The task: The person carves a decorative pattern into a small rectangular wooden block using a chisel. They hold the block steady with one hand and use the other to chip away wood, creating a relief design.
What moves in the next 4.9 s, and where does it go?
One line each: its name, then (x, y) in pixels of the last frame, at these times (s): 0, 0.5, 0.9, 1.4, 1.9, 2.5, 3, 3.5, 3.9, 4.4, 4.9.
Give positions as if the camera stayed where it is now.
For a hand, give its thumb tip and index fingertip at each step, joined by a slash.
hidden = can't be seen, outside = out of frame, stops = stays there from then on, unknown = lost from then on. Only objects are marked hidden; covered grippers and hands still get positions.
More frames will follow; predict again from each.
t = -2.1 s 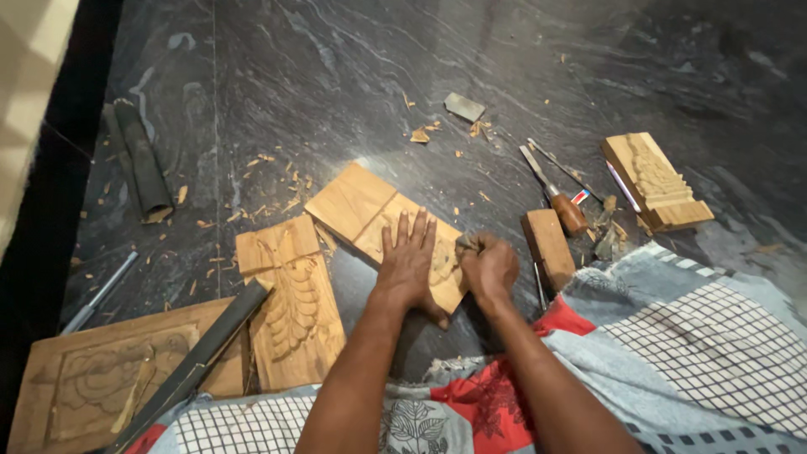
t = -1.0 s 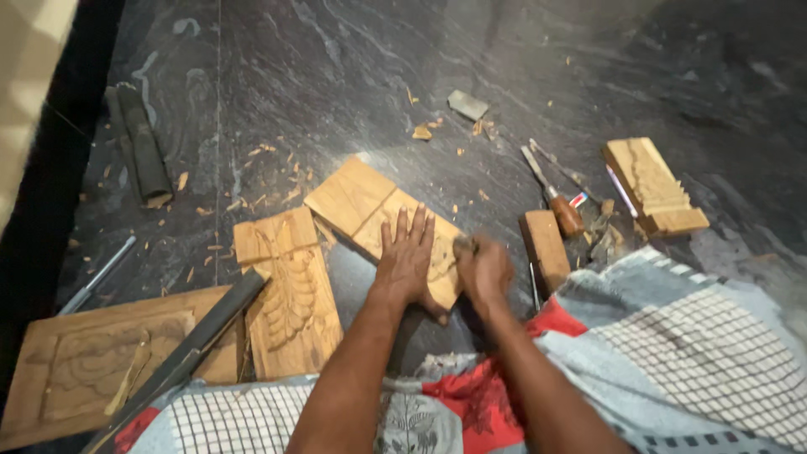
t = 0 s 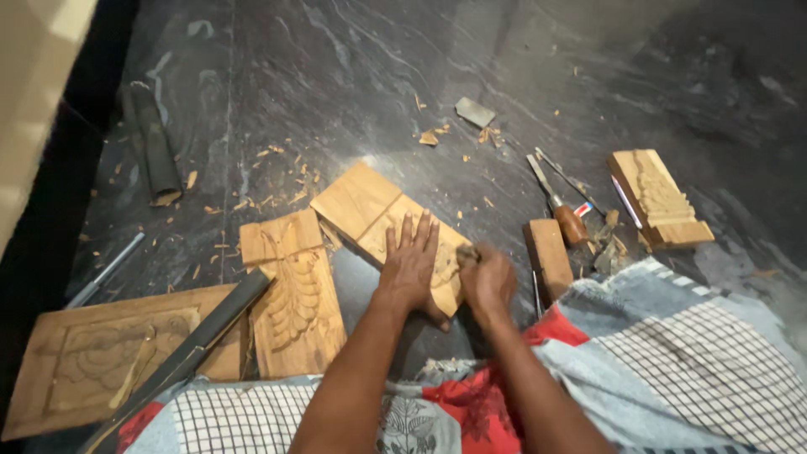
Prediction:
crumpled piece of sandpaper: (468, 255) (471, 255) (467, 238) (469, 248) (472, 232) (473, 257) (468, 258) (492, 221) (471, 238) (471, 249) (471, 270)
right hand: (469, 241)/(467, 239) (468, 242)/(471, 241) (468, 242)/(472, 245) (469, 246)/(470, 242) (475, 237)/(474, 237) (470, 253)/(473, 256) (468, 250)/(472, 255) (481, 224)/(479, 220) (470, 251)/(474, 249) (466, 248)/(470, 248) (464, 249)/(472, 243)

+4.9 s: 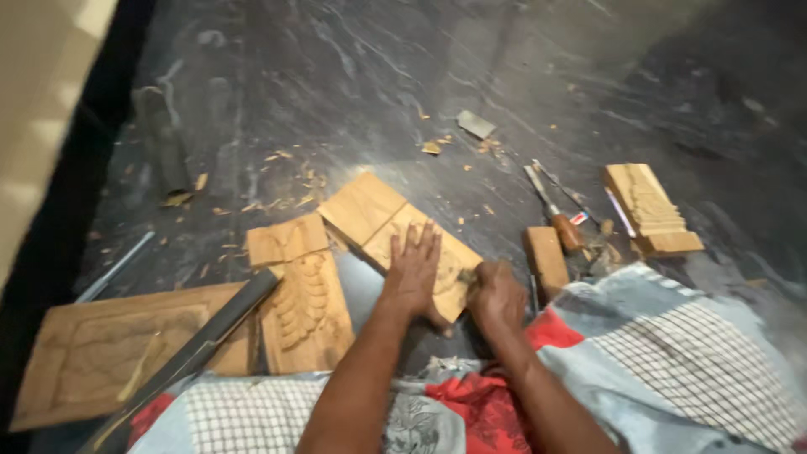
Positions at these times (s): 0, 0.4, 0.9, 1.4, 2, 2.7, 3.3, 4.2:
light wooden block with shallow relief carving: (400, 247) (399, 254) (391, 289) stops
crumpled piece of sandpaper: (469, 276) (482, 269) (464, 311) (430, 323) (433, 336) (427, 326) (424, 367) (426, 363)
left hand: (442, 331)/(430, 226) (453, 349)/(431, 245) (435, 389)/(390, 294) (429, 388)/(383, 303) (420, 387)/(381, 300) (414, 384)/(385, 305) stops
right hand: (462, 255)/(469, 249) (474, 271)/(471, 265) (463, 317)/(459, 307) (433, 312)/(423, 316) (435, 348)/(423, 336) (428, 334)/(423, 329) (432, 368)/(431, 361) (437, 348)/(439, 354)

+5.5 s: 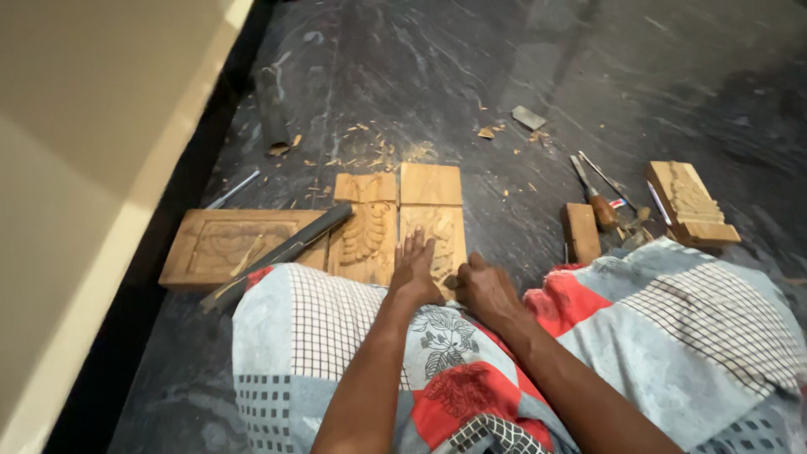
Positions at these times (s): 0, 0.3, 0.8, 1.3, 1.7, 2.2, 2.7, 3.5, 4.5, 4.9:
crumpled piece of sandpaper: (454, 281) (454, 282) (454, 283) (453, 279) (459, 286) (457, 271) (457, 264) (455, 295) (464, 249) (450, 258)
right hand: (460, 285)/(462, 279) (451, 270)/(453, 267) (455, 284)/(457, 277) (461, 280)/(458, 276) (461, 292)/(462, 281) (460, 272)/(466, 268) (459, 262)/(461, 258) (461, 296)/(464, 290) (469, 255)/(469, 254) (474, 253)/(456, 265)

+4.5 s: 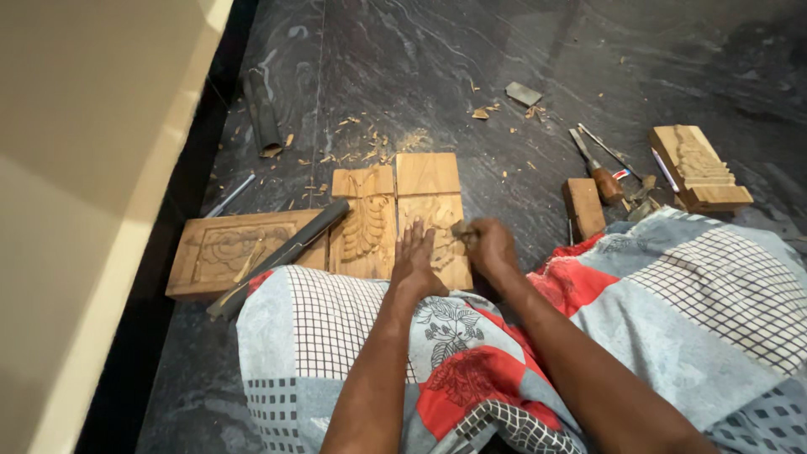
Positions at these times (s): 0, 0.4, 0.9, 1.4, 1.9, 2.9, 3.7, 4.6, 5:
crumpled piece of sandpaper: (463, 232) (449, 242) (448, 247) (447, 244) (443, 249) (483, 218) (444, 249) (439, 257) (437, 262)
right hand: (468, 238)/(468, 236) (473, 235)/(456, 249) (458, 250)/(455, 246) (460, 246)/(452, 243) (457, 253)/(445, 250) (475, 227)/(470, 223) (453, 253)/(456, 247) (443, 269)/(446, 260) (444, 271)/(445, 263)

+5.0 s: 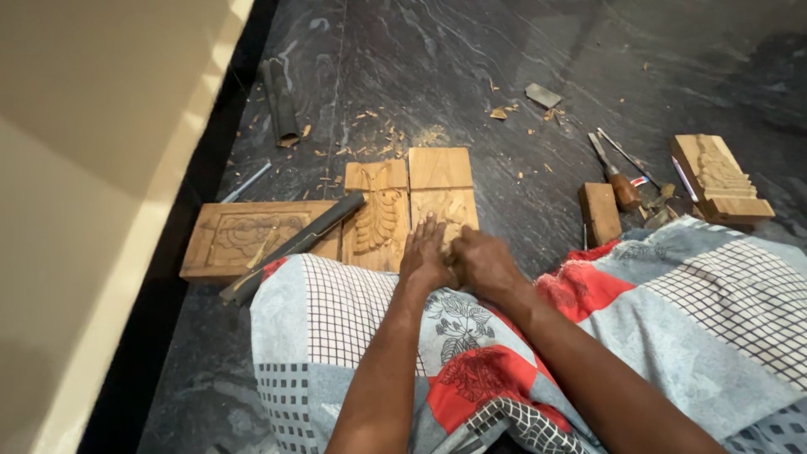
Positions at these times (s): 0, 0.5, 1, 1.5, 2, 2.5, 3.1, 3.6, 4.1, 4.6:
crumpled piece of sandpaper: (449, 256) (449, 254) (454, 248) (449, 250) (483, 227) (451, 253) (454, 256) (490, 223) (485, 225) (495, 216)
left hand: (456, 280)/(441, 219) (457, 277)/(442, 218) (457, 279)/(440, 220) (458, 276)/(442, 216) (459, 285)/(442, 217) (461, 276)/(443, 216) (464, 271)/(444, 213) (461, 279)/(441, 214) (454, 281)/(433, 218) (477, 277)/(452, 221)
right hand: (455, 265)/(458, 258) (455, 264)/(458, 253) (463, 253)/(462, 247) (454, 261)/(458, 251) (487, 234)/(490, 230) (453, 265)/(460, 252) (468, 256)/(463, 251) (483, 234)/(481, 230) (481, 234)/(483, 231) (489, 223)/(488, 224)

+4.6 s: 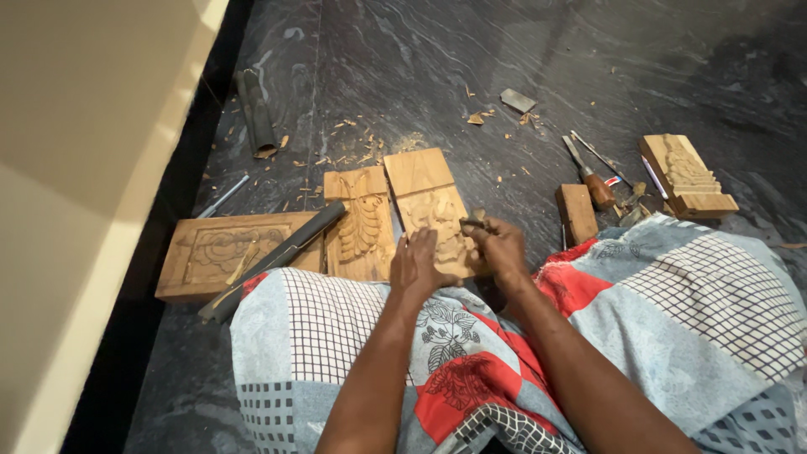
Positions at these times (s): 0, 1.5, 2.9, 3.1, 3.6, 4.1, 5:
crumpled piece of sandpaper: (474, 223) (485, 220) (507, 203) stops
small flat piece of sandpaper: hidden hidden hidden (624, 207) (621, 181) (618, 151) (505, 224)
left hand: (459, 284)/(432, 229) (457, 221)/(440, 204) (463, 268)/(459, 216) (505, 255)/(491, 200) (557, 296)/(561, 277) (549, 281)/(554, 263) (499, 233)/(503, 232)
right hand: (468, 230)/(467, 230) (485, 213)/(479, 215) (609, 173)/(617, 169) (646, 203)/(656, 198) (647, 203)/(655, 199) (622, 163)/(623, 161) (510, 246)/(510, 241)

